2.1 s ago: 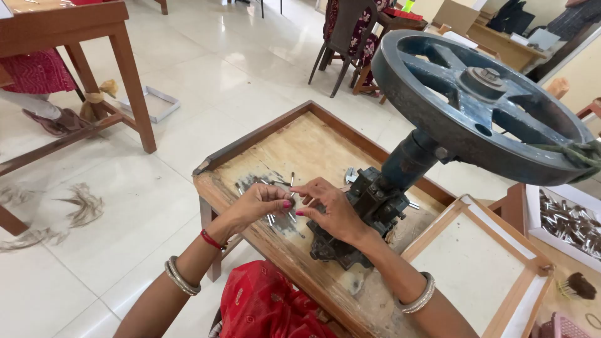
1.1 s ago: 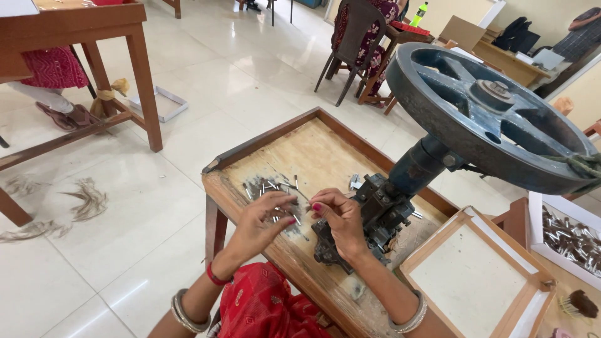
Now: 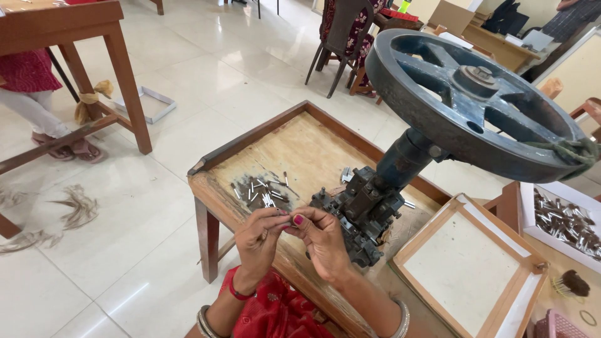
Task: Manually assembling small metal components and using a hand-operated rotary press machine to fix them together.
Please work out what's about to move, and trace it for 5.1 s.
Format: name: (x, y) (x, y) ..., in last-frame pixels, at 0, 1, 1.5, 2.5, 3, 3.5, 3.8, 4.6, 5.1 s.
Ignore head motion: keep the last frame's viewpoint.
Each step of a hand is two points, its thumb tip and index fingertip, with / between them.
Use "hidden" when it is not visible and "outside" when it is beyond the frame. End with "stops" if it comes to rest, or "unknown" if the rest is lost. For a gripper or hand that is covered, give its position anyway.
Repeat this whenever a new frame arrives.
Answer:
small silver ferrule with brown bristles: (291, 220) (287, 232) (291, 229) (284, 224) (274, 212) (282, 228) (285, 233) (289, 224) (278, 245)
left hand: (284, 221)/(284, 215) (283, 233)/(291, 233) (281, 231)/(291, 227) (285, 231)/(284, 226) (268, 214)/(273, 210) (278, 227)/(284, 228) (282, 231)/(290, 232) (256, 216)/(264, 206) (277, 256)/(290, 232)
right hand: (299, 218)/(293, 215) (291, 236)/(288, 230) (298, 225)/(297, 224) (295, 225)/(292, 223) (295, 224)/(296, 207) (283, 240)/(278, 220) (287, 240)/(284, 230) (299, 215)/(292, 217) (284, 249)/(282, 248)

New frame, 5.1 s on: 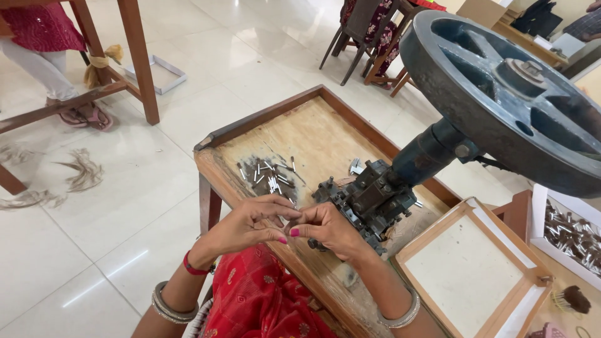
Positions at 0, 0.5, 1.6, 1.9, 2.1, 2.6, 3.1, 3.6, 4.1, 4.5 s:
small silver ferrule with brown bristles: (286, 228) (291, 238) (289, 208) (291, 212) (295, 215) (297, 215) (288, 223) (288, 220) (294, 222) (297, 223)
left hand: (286, 239)/(300, 216) (285, 246)/(298, 233) (285, 208)/(290, 205) (287, 213)/(292, 214) (290, 220)/(294, 222) (292, 222)/(295, 207) (287, 230)/(287, 224) (282, 219)/(285, 214) (290, 225)/(297, 226) (289, 228)/(297, 224)
right hand: (291, 233)/(290, 232) (290, 249)/(294, 249) (292, 215)/(289, 200) (297, 217)/(293, 211) (302, 220)/(297, 220) (305, 210)/(301, 207) (296, 227)/(294, 224) (291, 226)/(289, 214) (298, 228)/(296, 220) (304, 223)/(302, 221)

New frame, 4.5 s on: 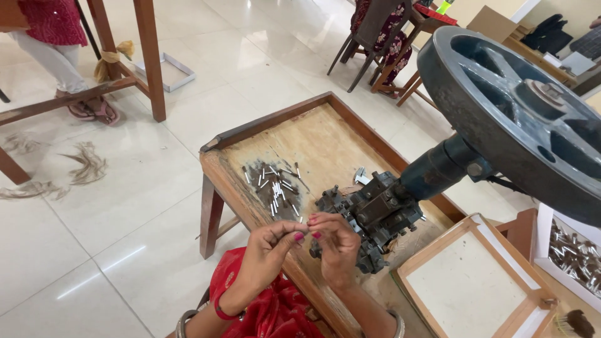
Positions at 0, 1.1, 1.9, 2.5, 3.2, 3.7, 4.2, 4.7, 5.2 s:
small silver ferrule with brown bristles: (306, 230) (317, 237) (315, 238) (310, 235) (302, 229) (282, 216) (265, 217) (271, 221) (274, 225)
left hand: (298, 235)/(306, 231) (309, 244)/(314, 233) (304, 243)/(309, 233) (299, 239)/(302, 234) (294, 231)/(295, 228) (277, 217)/(275, 212) (264, 221)/(263, 215) (268, 225)/(266, 220) (271, 229)/(269, 224)
right hand: (314, 230)/(312, 228) (323, 237)/(324, 233) (321, 239)/(321, 234) (318, 233)/(313, 230) (305, 230)/(302, 224) (286, 218)/(283, 212) (290, 212)/(268, 210) (289, 219)/(276, 214) (289, 224)/(278, 219)

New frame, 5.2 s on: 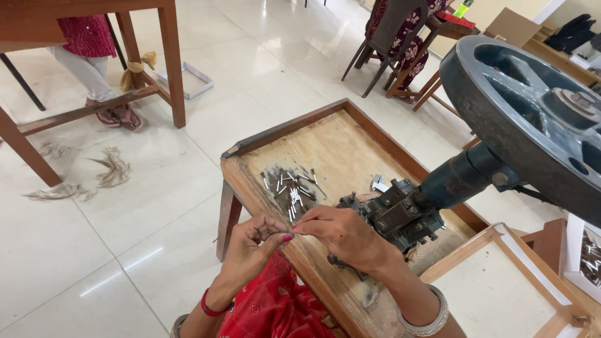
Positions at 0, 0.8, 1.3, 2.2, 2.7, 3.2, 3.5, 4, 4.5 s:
small silver ferrule with brown bristles: (291, 233) (297, 234) (300, 232) (302, 235) (305, 239) (303, 237) (305, 241) stops
left hand: (288, 236)/(286, 232) (289, 237)/(294, 229) (290, 234)/(295, 230) (294, 237)/(300, 233) (297, 243)/(301, 235) (294, 241)/(298, 235) (298, 245)/(302, 239) (299, 245)/(305, 240) (302, 245)/(308, 241)
right hand: (306, 232)/(295, 227) (315, 233)/(301, 227) (312, 230)/(306, 217) (310, 235)/(310, 231) (311, 237)/(313, 235) (313, 240)/(314, 235) (314, 240)/(313, 237) (310, 242)/(318, 235) (315, 242)/(312, 239)

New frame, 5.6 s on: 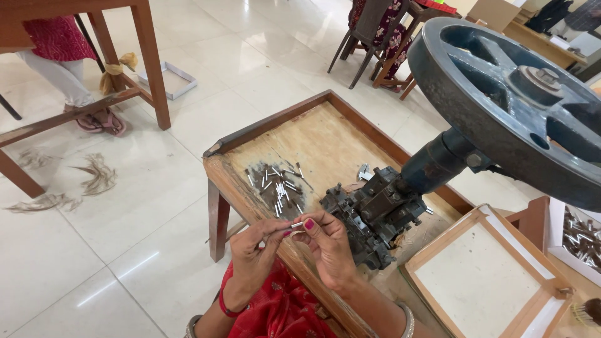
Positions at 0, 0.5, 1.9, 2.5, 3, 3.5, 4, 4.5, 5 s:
small silver ferrule with brown bristles: (296, 225) (293, 226) (295, 227) (296, 229) (295, 230) (277, 222) (251, 224) (208, 226) (161, 227)
left hand: (284, 230)/(286, 221) (281, 227)/(283, 224) (280, 226)/(280, 221) (284, 229)/(285, 225) (291, 240)/(280, 209) (268, 224)/(269, 218) (242, 226)/(243, 218) (197, 227)/(199, 221) (147, 231)/(149, 225)
right hand: (308, 222)/(304, 221) (305, 223)/(302, 224) (307, 224)/(304, 227) (308, 227)/(304, 228) (308, 228)/(304, 227) (288, 233)/(293, 209) (264, 224)/(260, 222) (218, 227)/(218, 223) (175, 226)/(176, 200)

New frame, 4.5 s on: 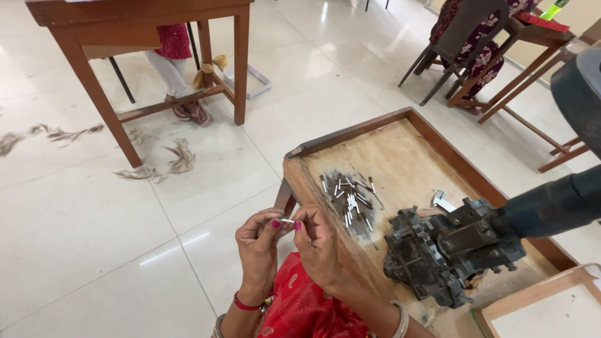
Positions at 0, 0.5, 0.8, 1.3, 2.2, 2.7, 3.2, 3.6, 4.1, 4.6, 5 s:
large blue press flywheel: (587, 108) (587, 108) (587, 108) (587, 108) (587, 108) outside outside outside outside outside outside
small silver ferrule with brown bristles: (286, 221) (244, 213) (251, 213) (288, 214) (324, 218) (393, 231) (425, 239) (435, 242) (428, 245) (435, 247) hidden
left hand: (276, 220)/(278, 215) (233, 215)/(235, 209) (243, 214)/(245, 207) (274, 214)/(277, 202) (319, 218)/(325, 214) (386, 234)/(390, 224) (412, 247)/(422, 239) (424, 247)/(432, 239) (425, 244)/(415, 243) (429, 242)/(433, 247) (433, 262)/(442, 251)
right hand: (296, 224)/(296, 220) (254, 214)/(259, 190) (271, 211)/(264, 202) (299, 216)/(294, 218) (364, 245)/(361, 231) outside outside outside outside outside outside

